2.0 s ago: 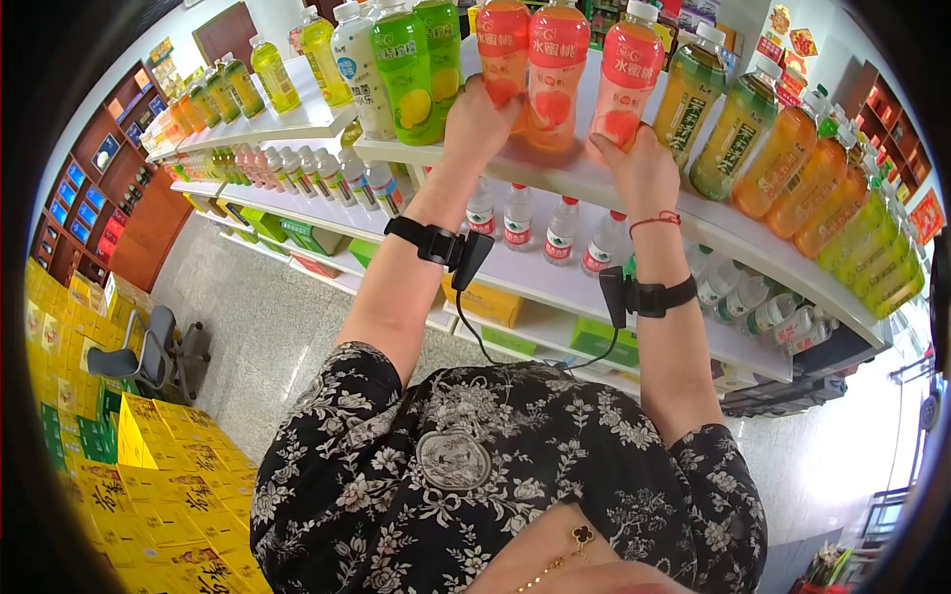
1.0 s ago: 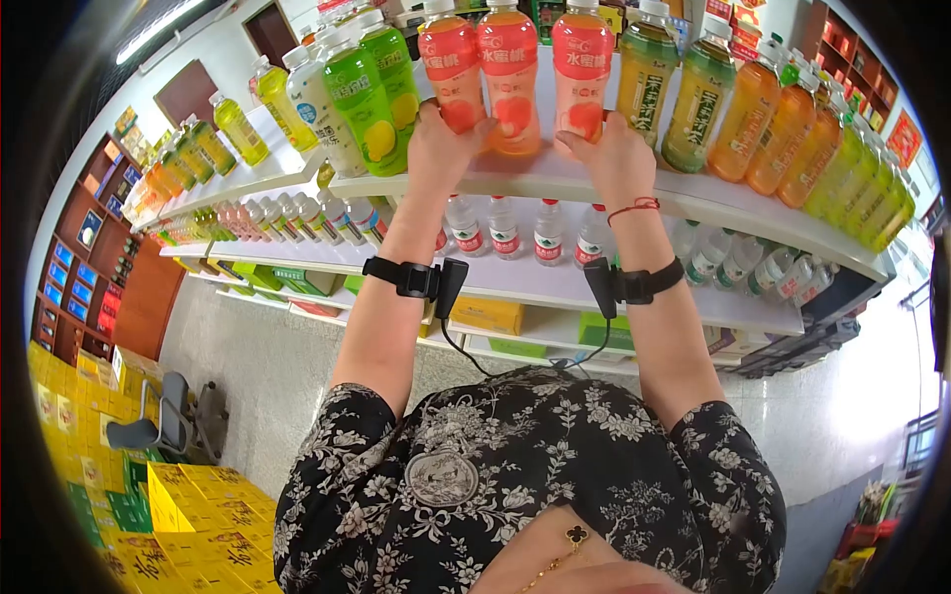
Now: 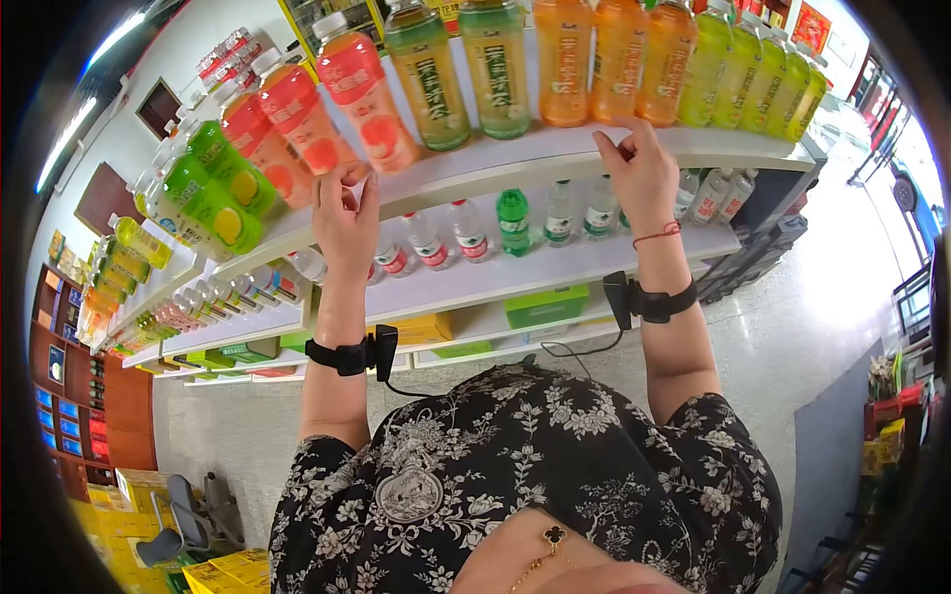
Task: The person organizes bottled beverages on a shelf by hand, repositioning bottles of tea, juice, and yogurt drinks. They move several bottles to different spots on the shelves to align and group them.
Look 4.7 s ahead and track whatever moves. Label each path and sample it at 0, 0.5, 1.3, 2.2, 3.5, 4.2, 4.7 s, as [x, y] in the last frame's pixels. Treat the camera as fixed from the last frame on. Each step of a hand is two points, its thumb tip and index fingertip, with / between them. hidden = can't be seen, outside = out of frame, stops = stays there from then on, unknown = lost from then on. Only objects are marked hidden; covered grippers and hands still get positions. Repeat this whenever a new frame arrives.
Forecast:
yellow-green pomelo tea bottle: [762, 82] [762, 82] [762, 82] [762, 82] [734, 63] [730, 59] [715, 60]
yellow-green pomelo tea bottle: [786, 91] [786, 91] [786, 91] [760, 73] [730, 62] stops
left hand: [372, 179]/[356, 168] [379, 183]/[375, 179] [765, 151]/[754, 128] [791, 135]/[771, 129] [769, 128]/[751, 123] [772, 128]/[753, 123] [748, 119]/[727, 113]
right hand: [598, 139]/[618, 130] [719, 147]/[734, 143] [805, 137]/[816, 132] [787, 135]/[791, 123] [784, 131]/[787, 116] stops

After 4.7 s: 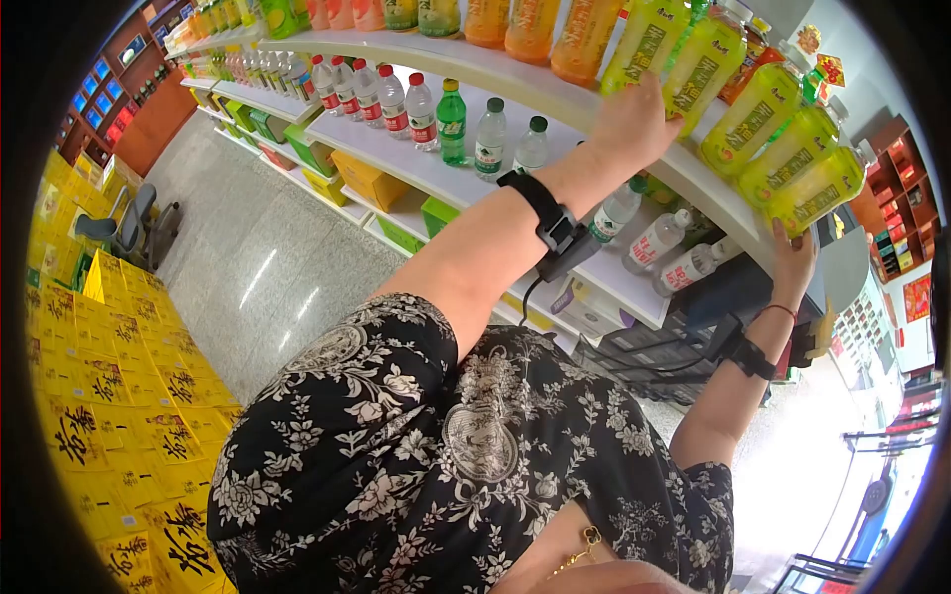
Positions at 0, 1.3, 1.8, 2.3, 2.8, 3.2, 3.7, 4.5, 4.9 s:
orange tea bottle: [532, 30] [532, 30] [532, 30] [532, 30] [532, 30] [532, 30] [532, 30] outside outside
orange tea bottle: [584, 39] [584, 39] [584, 39] [584, 39] [580, 13] [593, 9] [590, 4] outside outside
yellow-green pomelo tea bottle: [643, 43] [640, 35] [652, 33] [652, 32] [623, 24] stops
yellow-green pomelo tea bottle: [704, 67] [684, 62] stops
yellow-green pomelo tea bottle: [817, 190] [814, 183] [812, 182] [810, 179] [806, 176] [807, 175] [803, 170] [798, 166] [796, 162]
left hand: [684, 119]/[656, 100] [635, 84]/[599, 58] [642, 95]/[612, 75] [646, 96]/[613, 78] [573, 50]/[538, 39] [592, 61]/[560, 51] [591, 61]/[559, 51] [527, 37]/[496, 30] [541, 39]/[510, 35]
right hand: [775, 220]/[793, 219] [773, 215]/[791, 216] [771, 214]/[788, 215] [770, 211]/[787, 211] [768, 209]/[786, 209] [768, 210]/[787, 211] [767, 207]/[786, 208] stops

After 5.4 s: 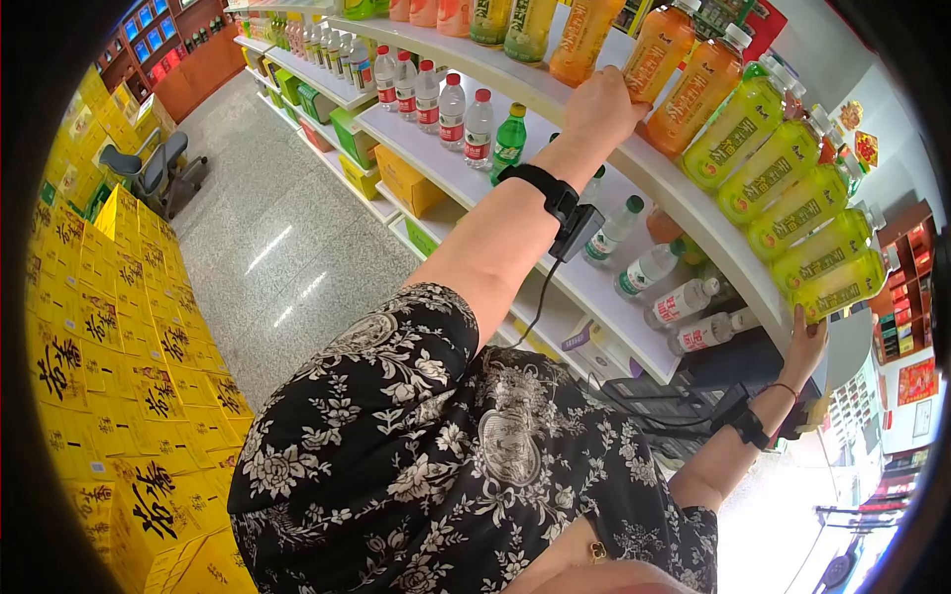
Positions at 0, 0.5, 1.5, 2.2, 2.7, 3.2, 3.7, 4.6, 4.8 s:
dark green tea bottle: [529, 30] [529, 30] [529, 30] [529, 30] [529, 30] [529, 30] [529, 30] [529, 30] [595, 13]
orange tea bottle: [584, 39] [584, 39] [649, 46] [658, 51] [661, 50] [652, 58] [649, 57] [675, 59] [675, 59]
orange tea bottle: [658, 53] [716, 91] stops
yellow-green pomelo tea bottle: [840, 285] [866, 280] stops
left hand: [645, 112]/[615, 91] [625, 90]/[597, 71] [637, 105]/[607, 83] [643, 108]/[615, 86] [653, 100]/[637, 60] [676, 131]/[644, 112] [673, 132]/[644, 112] [658, 90]/[628, 69] [598, 60]/[561, 37]
right hand: [801, 307]/[816, 308] [822, 275]/[835, 274] [677, 175]/[684, 177] [678, 172]/[684, 176] [682, 174]/[687, 176] [677, 170]/[681, 173] [673, 167]/[677, 172] [699, 182]/[701, 183] [694, 179]/[697, 179]

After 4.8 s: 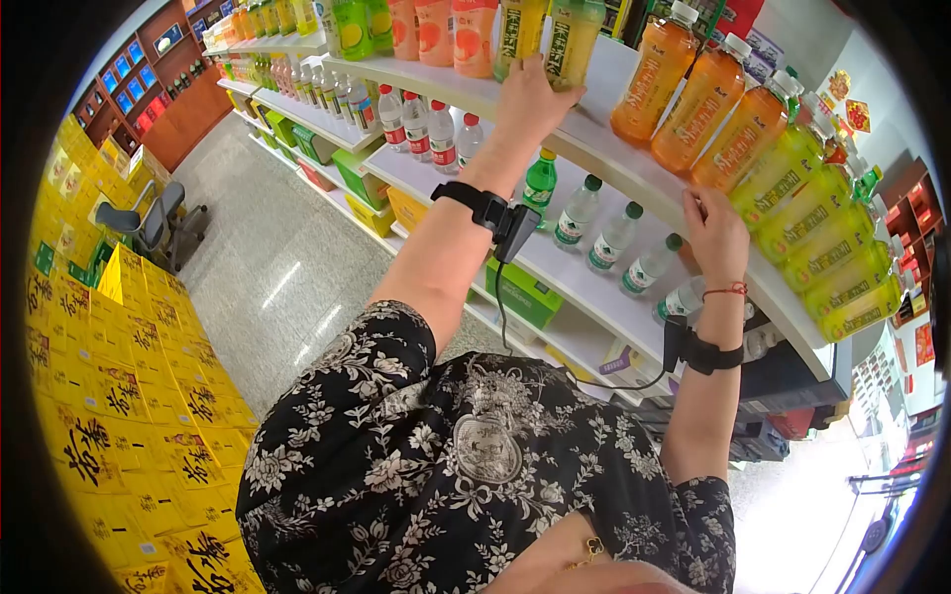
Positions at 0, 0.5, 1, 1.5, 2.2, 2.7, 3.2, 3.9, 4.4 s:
dark green tea bottle: [519, 34] [519, 34] [519, 34] [519, 34] [519, 34] [519, 34] [529, 17] [568, 31] [574, 36]
dark green tea bottle: [572, 42] [606, 50] [614, 48] [615, 44] [619, 42] [623, 43] [612, 60] stops
left hand: [581, 86]/[541, 65] [605, 103]/[571, 81] [610, 104]/[578, 83] [608, 106]/[576, 81] [608, 98]/[582, 82] [609, 96]/[578, 74] [547, 65]/[511, 55] [571, 82]/[545, 64] [573, 87]/[549, 67]

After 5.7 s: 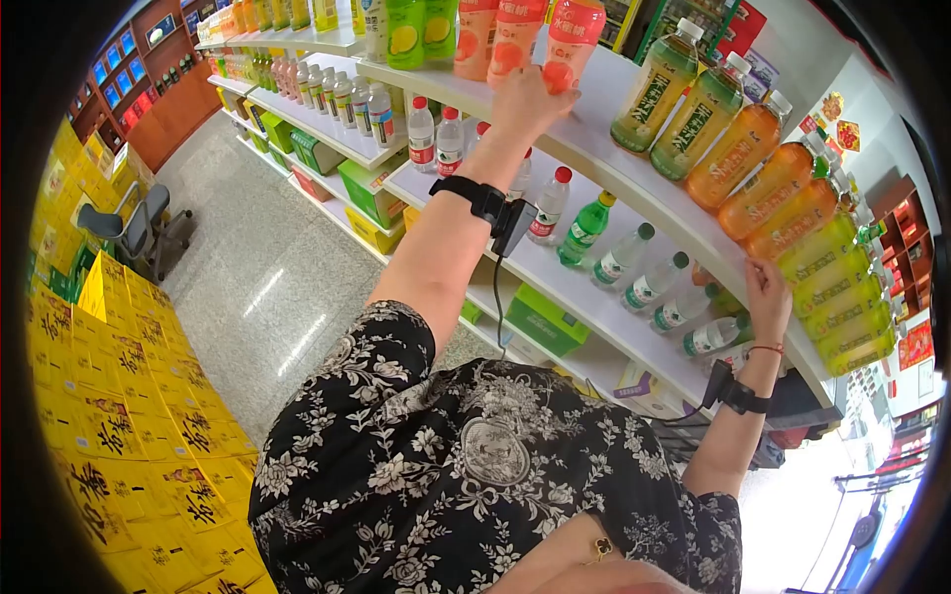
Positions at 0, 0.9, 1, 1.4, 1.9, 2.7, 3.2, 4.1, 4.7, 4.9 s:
pink peach drink bottle: [514, 37] [514, 37] [514, 37] [514, 37] [514, 37] [514, 37] [508, 28] [553, 35] [559, 39] [563, 40]
pink peach drink bottle: [569, 45] [606, 63] stops
left hand: [573, 90]/[536, 69] [610, 115]/[576, 94] [609, 117]/[577, 95] [610, 118]/[576, 95] [607, 118]/[572, 92] [615, 118]/[577, 95] [524, 78]/[493, 65] [560, 89]/[526, 68] stops
right hand: [750, 266]/[753, 264] [750, 268]/[752, 265] [751, 269]/[753, 266] [749, 267]/[750, 264] [747, 266]/[748, 263] [754, 270]/[755, 265] [648, 188]/[651, 181] [606, 162]/[613, 155] stops

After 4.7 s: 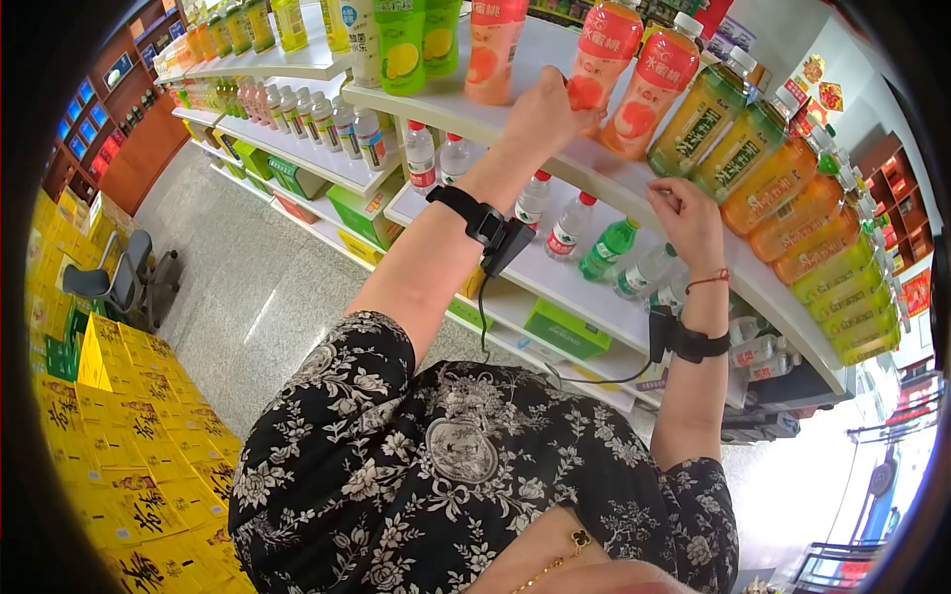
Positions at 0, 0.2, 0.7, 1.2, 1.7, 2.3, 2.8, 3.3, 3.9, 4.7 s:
pink peach drink bottle: [493, 49] [493, 49] [493, 49] [500, 30] [547, 37] [551, 35] [549, 31] [550, 32] [547, 32] [543, 41]
left hand: [600, 114]/[558, 91] [603, 116]/[558, 89] [540, 75]/[488, 55] [517, 78]/[476, 66] [557, 84]/[520, 71] [560, 88]/[519, 71] [558, 83]/[520, 70] [554, 86]/[513, 67] [551, 85]/[511, 65] [452, 51]/[392, 41]

